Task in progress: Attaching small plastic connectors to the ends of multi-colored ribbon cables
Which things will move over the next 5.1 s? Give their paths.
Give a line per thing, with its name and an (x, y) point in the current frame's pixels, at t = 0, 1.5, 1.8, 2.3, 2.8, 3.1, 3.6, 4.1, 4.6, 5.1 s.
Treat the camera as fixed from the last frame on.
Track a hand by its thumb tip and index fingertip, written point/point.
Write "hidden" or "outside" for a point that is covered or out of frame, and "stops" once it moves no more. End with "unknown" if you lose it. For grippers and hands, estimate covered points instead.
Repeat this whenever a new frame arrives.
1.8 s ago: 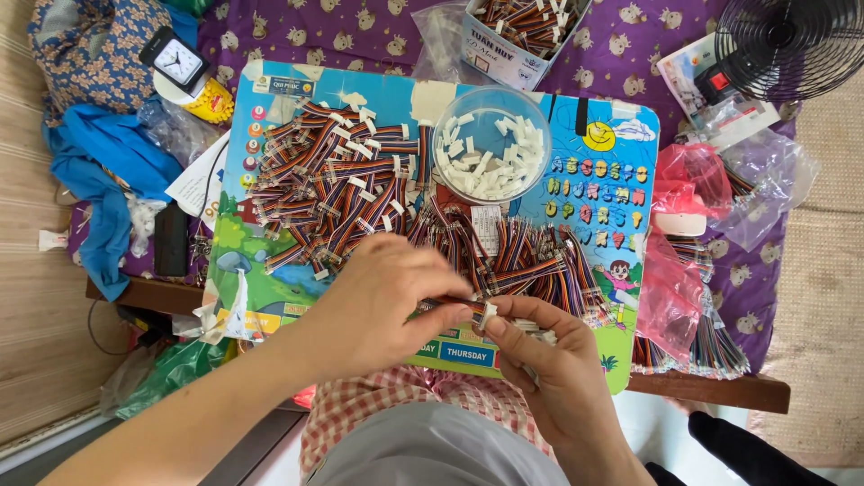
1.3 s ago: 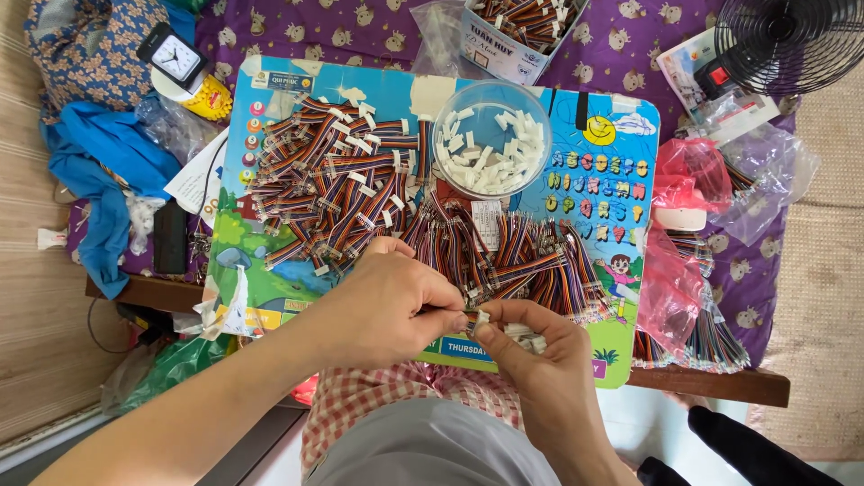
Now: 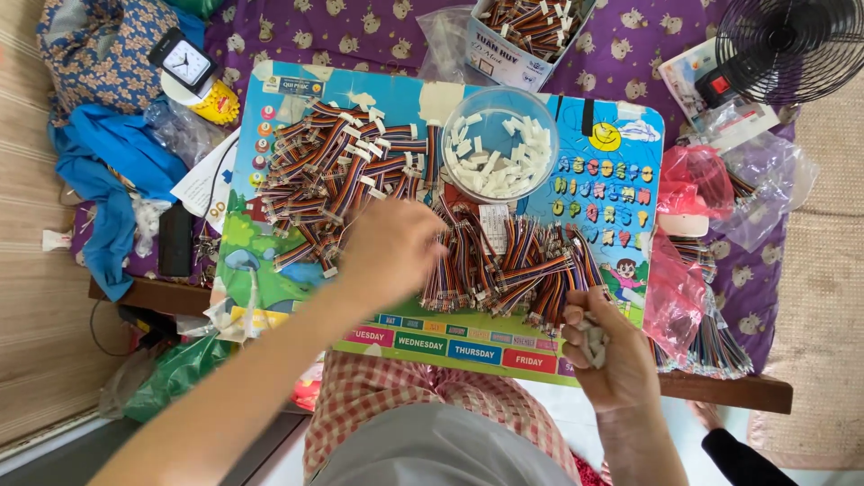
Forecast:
multi-colored ribbon cable: hidden (515, 290) (505, 325) (494, 335) (501, 343) (503, 339) (500, 337) (479, 344) (473, 343) (480, 341)
handful of white plastic connectors: (591, 343) (552, 350) (585, 364) (575, 352) (565, 363) (559, 349) (567, 360) (571, 360) (562, 351) (557, 353)
small white plastic connector: hidden hidden hidden (536, 307) (529, 341) (526, 335) (525, 331) (520, 346) (516, 343) (508, 346)
left hand: (450, 252)/(446, 234) (537, 284)/(545, 290) (540, 308)/(552, 312) (535, 316)/(542, 325) (524, 343)/(515, 368) (521, 337)/(526, 356) (522, 334)/(526, 347) (510, 342)/(495, 362) (509, 341)/(492, 356) (499, 353)/(482, 358)
right hand: (594, 294)/(574, 299) (504, 334)/(502, 351) (559, 319)/(538, 306) (561, 295)/(533, 292) (540, 321)/(517, 292) (535, 336)/(520, 296) (531, 346)/(523, 319) (530, 353)/(520, 334) (526, 349)/(518, 336) (515, 351)/(511, 340)

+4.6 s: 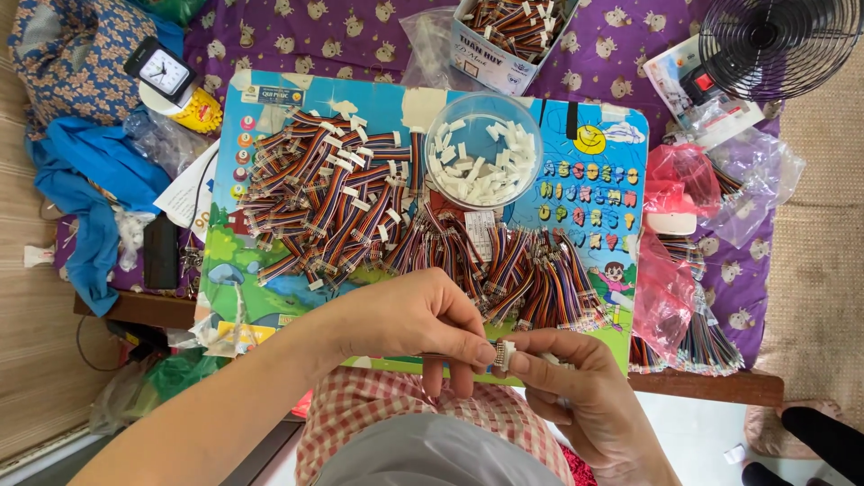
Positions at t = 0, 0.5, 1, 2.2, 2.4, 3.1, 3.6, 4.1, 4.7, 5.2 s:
multi-colored ribbon cable: (462, 356) (469, 355) (463, 339) (449, 357) (449, 352) (454, 331) (358, 228) (339, 206) stops
handful of white plastic connectors: (551, 364) (546, 366) (536, 363) (517, 368) (520, 365) (525, 354) (565, 361) (560, 370) hidden hidden
small white plastic connector: (506, 354) (498, 358) (491, 340) (470, 354) (473, 348) (478, 336) (388, 221) (371, 190) stops
left hand: (494, 361)/(477, 377) (485, 373)/(467, 379) (486, 353)/(475, 369) (453, 350)/(439, 365) (454, 351)/(437, 371) (463, 336)/(437, 352) (386, 236)/(382, 221) (493, 281)/(485, 275) (509, 264)/(497, 280) (513, 307)/(528, 296)
right hand: (514, 364)/(506, 350) (503, 365)/(500, 354) (493, 349)/(492, 340) (469, 357)/(467, 350) (473, 356)/(473, 348) (478, 346)/(478, 336) (557, 310)/(533, 312) (547, 315)/(533, 311) (517, 303)/(506, 305) (505, 315)/(516, 347)

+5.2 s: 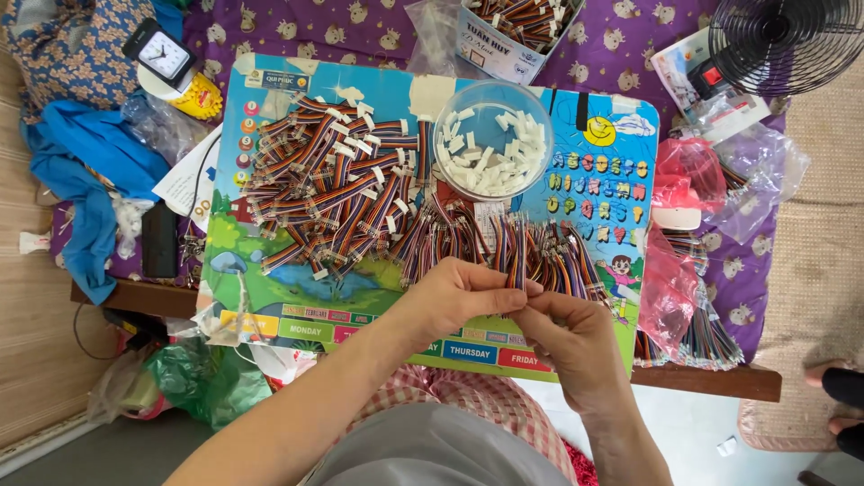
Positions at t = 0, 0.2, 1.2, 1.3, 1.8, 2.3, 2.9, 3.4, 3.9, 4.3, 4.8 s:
multi-colored ribbon cable: (514, 263) (497, 289) (483, 340) (478, 356) (481, 331) (486, 360) (465, 365) (476, 350) (477, 349) (478, 337) (485, 336)
handful of white plastic connectors: hidden hidden hidden (553, 359) (567, 350) (565, 372) (567, 375) (553, 356) (564, 364) (565, 355) (554, 351)
small white plastic connector: hidden hidden hidden hidden (528, 317) (512, 350) (510, 354) (501, 345) (507, 344) (507, 333) (501, 334)
left hand: (525, 296)/(540, 285) (509, 263)/(528, 265) (523, 327)/(513, 357) (524, 325)/(519, 355) (506, 324)/(503, 353) (505, 369)/(494, 389) (498, 368)/(484, 383) (494, 362)/(477, 381) (497, 328)/(488, 356) (502, 327)/(481, 360) (491, 339)/(464, 373)
right hand: (516, 304)/(527, 337) (490, 335)/(496, 355) (529, 301)/(508, 293) (529, 299)/(510, 295) (533, 330)/(518, 280) (520, 359)/(509, 346) (519, 365)/(507, 348) (502, 356)/(499, 343) (513, 346)/(506, 333) (509, 342)/(504, 331) (502, 339)/(499, 329)

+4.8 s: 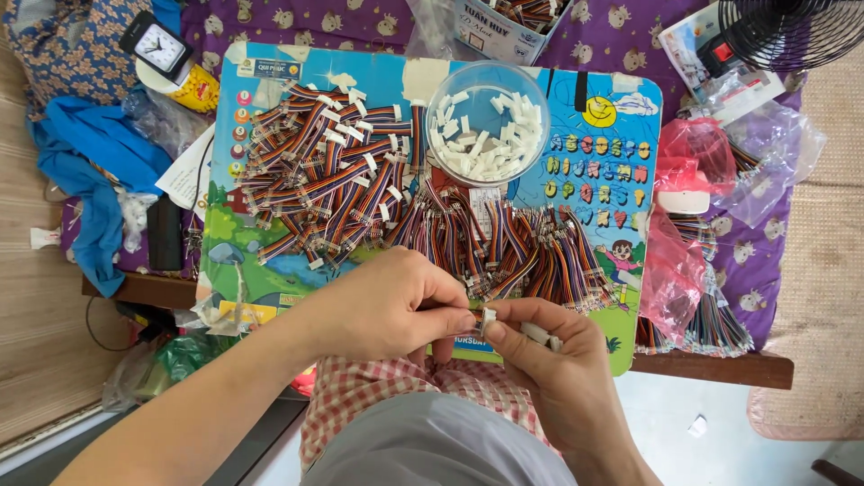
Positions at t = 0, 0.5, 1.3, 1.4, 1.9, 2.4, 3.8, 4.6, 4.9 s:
multi-colored ribbon cable: (462, 320) (461, 314) (465, 287) (464, 290) (322, 160) stops
multi-colored ribbon cable: hidden hidden hidden hidden (578, 266) (560, 271) (474, 301) (479, 347) (448, 337)
handful of white plastic connectors: (541, 336) (530, 333) (531, 322) (530, 327) hidden hidden (554, 331) (542, 347) (548, 349)
small white plastic connector: (487, 320) (481, 314) (488, 296) (482, 299) (326, 132) stops
small white plastic connector: hidden hidden hidden hidden hidden hidden (514, 287) (497, 328) (499, 327)
left hand: (473, 324)/(445, 359) (466, 318)/(425, 340) (468, 298)/(466, 295) (464, 297)/(464, 297) (390, 216)/(389, 168) (514, 309)/(517, 283) (506, 298)/(505, 321) (492, 355)/(487, 374) (479, 338)/(464, 357)
right hand: (489, 325)/(487, 315) (481, 323)/(478, 315) (489, 307)/(486, 297) (486, 308)/(480, 297) (578, 293)/(588, 293) (560, 311)/(561, 310) (550, 272)/(508, 271) (505, 335)/(490, 316) (511, 337)/(497, 316)

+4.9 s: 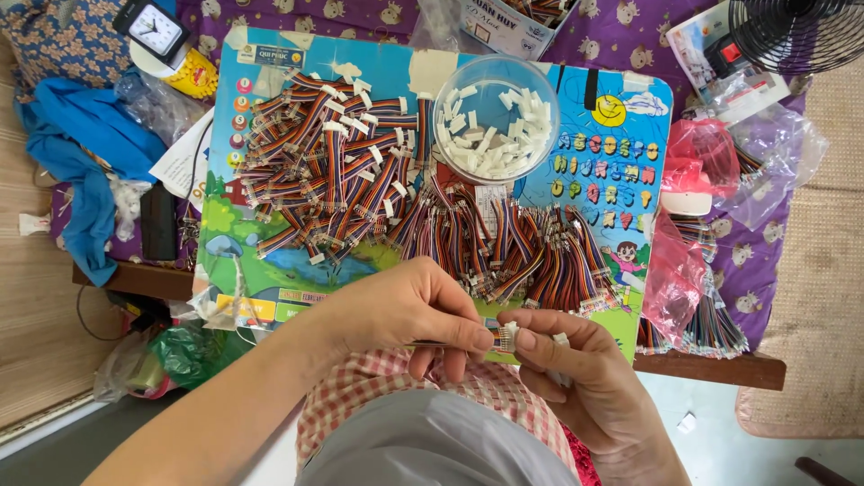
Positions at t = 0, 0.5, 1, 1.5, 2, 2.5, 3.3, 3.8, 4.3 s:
multi-colored ribbon cable: (462, 344) (457, 343) (472, 336) (469, 326) (468, 318) (354, 173) (347, 169) stops
multi-colored ribbon cable: hidden hidden hidden hidden hidden hidden (525, 243) (500, 338) (479, 296)
handful of white plastic connectors: (558, 355) (551, 346) (553, 347) (549, 340) (532, 338) (544, 334) (565, 326) (556, 327) (546, 329)
small white plastic connector: (510, 333) (506, 339) (506, 337) (505, 326) (491, 320) (440, 250) (353, 131) stops
left hand: (492, 345)/(476, 364) (489, 351)/(475, 364) (492, 349)/(477, 358) (489, 336)/(464, 359) (474, 320)/(432, 329) (393, 204)/(394, 177) (538, 273)/(550, 267) (540, 323)/(539, 339) (509, 288)/(508, 314)
right hand: (521, 342)/(506, 321) (513, 350)/(508, 328) (507, 344)/(507, 326) (501, 335)/(503, 321) (487, 328)/(488, 316) (611, 273)/(611, 277) (517, 301)/(514, 310) (539, 282)/(513, 283) (554, 307)/(513, 261)

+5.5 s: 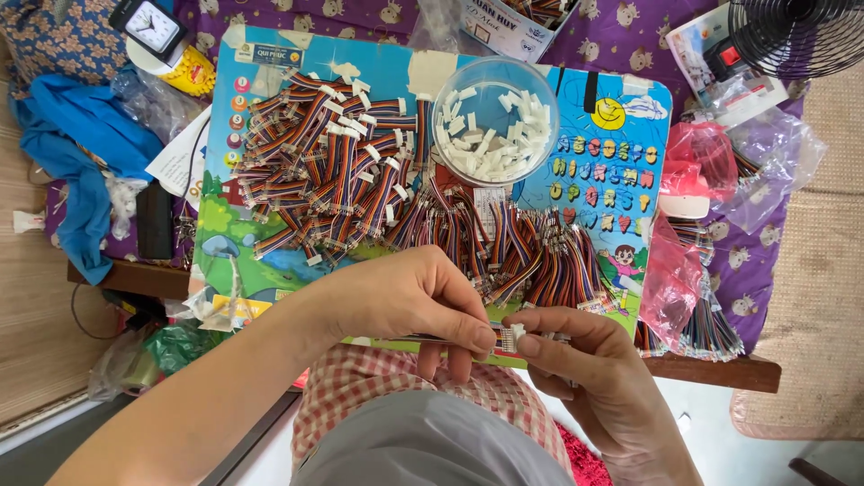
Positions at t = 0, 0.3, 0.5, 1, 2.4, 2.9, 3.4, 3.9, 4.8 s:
multi-colored ribbon cable: (462, 340) (468, 340) (471, 336) (475, 323) (385, 180) stops
multi-colored ribbon cable: hidden hidden hidden hidden (583, 272) (504, 267) (502, 354) (484, 371) (477, 330)
left hand: (493, 345)/(481, 361) (492, 349)/(475, 365) (497, 347)/(477, 359) (501, 340)/(475, 355) (454, 237)/(462, 214) (522, 277)/(536, 283) (538, 348)/(513, 366) (519, 358)/(514, 381) (499, 330)/(509, 343)
right hand: (522, 347)/(511, 327) (525, 347)/(511, 325) (522, 346)/(511, 324) (505, 339)/(506, 323) (583, 301)/(587, 307) (501, 319)/(502, 345) (548, 300)/(523, 312) (524, 304)/(499, 307) (530, 321)/(520, 297)

